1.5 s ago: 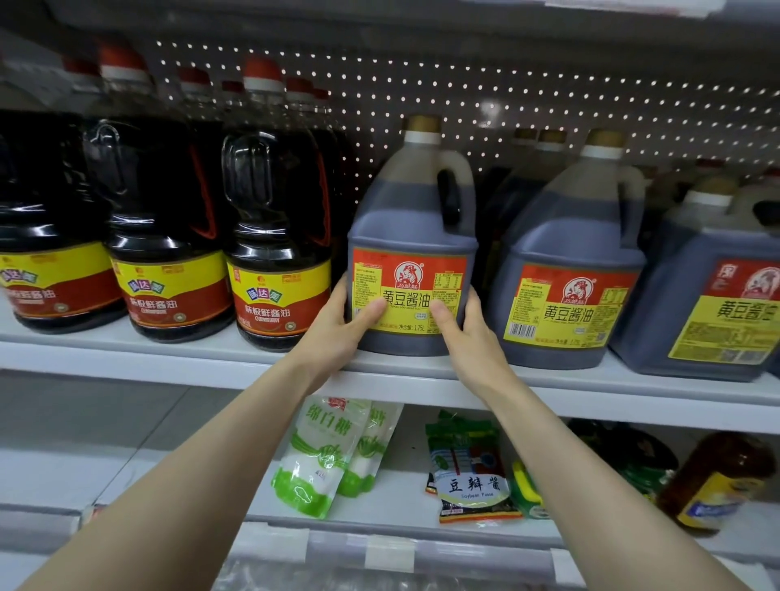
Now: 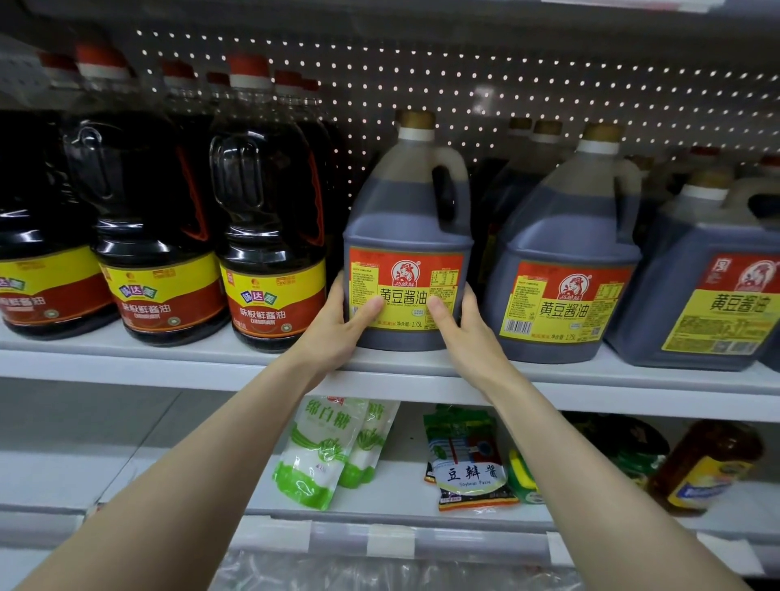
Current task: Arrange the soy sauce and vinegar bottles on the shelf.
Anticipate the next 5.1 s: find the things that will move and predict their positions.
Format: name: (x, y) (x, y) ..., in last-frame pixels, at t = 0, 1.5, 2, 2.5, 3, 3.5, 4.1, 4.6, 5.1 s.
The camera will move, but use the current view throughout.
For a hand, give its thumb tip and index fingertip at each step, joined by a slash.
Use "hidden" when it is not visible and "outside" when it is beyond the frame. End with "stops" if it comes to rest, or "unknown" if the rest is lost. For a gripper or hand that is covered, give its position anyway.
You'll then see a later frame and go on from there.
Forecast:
left hand: (381, 299)/(372, 266) (569, 302)/(479, 270) (540, 303)/(513, 273) (535, 302)/(516, 274) (531, 300)/(514, 273) (534, 301)/(508, 271) (554, 312)/(503, 284) (693, 332)/(629, 300) (694, 307)/(642, 283)
right hand: (431, 291)/(447, 269) (608, 306)/(609, 281) (592, 293)/(584, 274) (584, 291)/(582, 275) (581, 290)/(581, 274) (586, 292)/(582, 274) (642, 325)/(634, 291) outside (762, 308)/(732, 285)

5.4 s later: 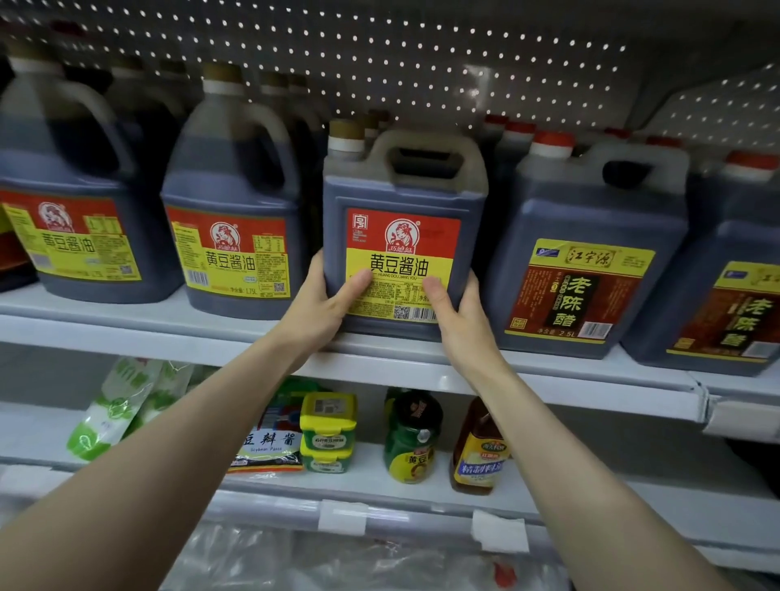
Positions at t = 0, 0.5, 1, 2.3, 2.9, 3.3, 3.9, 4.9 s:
vinegar jug with red cap: (585, 249) (585, 249) (585, 249) (585, 249) (585, 249) (585, 249) (563, 249) (552, 245)
left hand: (365, 272)/(349, 250) (366, 269)/(350, 245) (368, 266)/(350, 241) (368, 263)/(352, 241) (367, 268)/(346, 248) (403, 300)/(367, 268) (564, 293)/(497, 264) (535, 285)/(503, 260)
right hand: (425, 272)/(448, 253) (425, 270)/(448, 255) (427, 267)/(446, 253) (424, 268)/(445, 254) (426, 265)/(447, 257) (518, 311)/(526, 293) (619, 296)/(634, 278) (597, 283)/(604, 268)

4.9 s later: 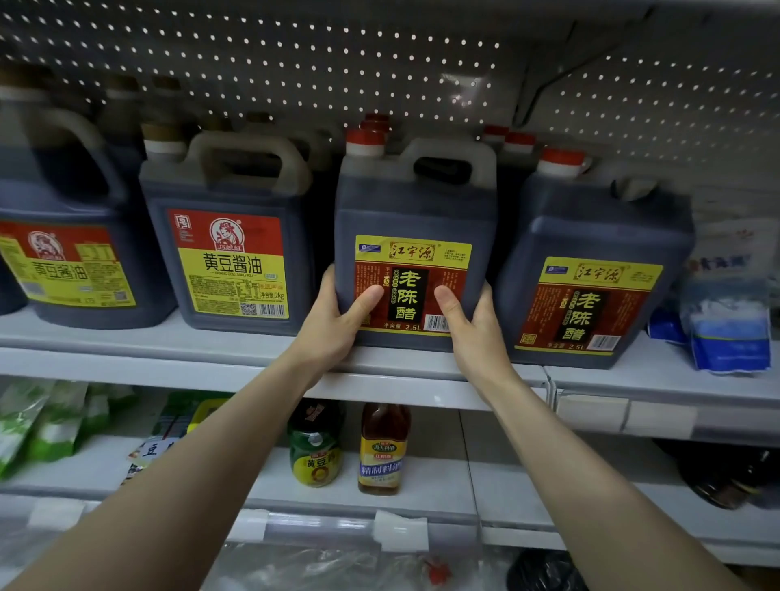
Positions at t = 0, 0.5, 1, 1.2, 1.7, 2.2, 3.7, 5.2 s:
vinegar jug with red cap: (595, 260) (595, 260) (595, 260) (595, 260) (595, 260) (595, 260) (566, 259) (553, 249)
left hand: (377, 285)/(360, 261) (377, 281)/(359, 258) (377, 280)/(361, 258) (379, 279)/(361, 256) (378, 278)/(360, 255) (377, 279)/(361, 257) (568, 308)/(511, 273) (541, 295)/(511, 268)
right hand: (438, 282)/(466, 265) (435, 278)/(464, 265) (437, 279)/(466, 266) (437, 278)/(468, 264) (438, 278)/(466, 265) (437, 278)/(464, 264) (616, 310)/(655, 271) (610, 294)/(598, 273)

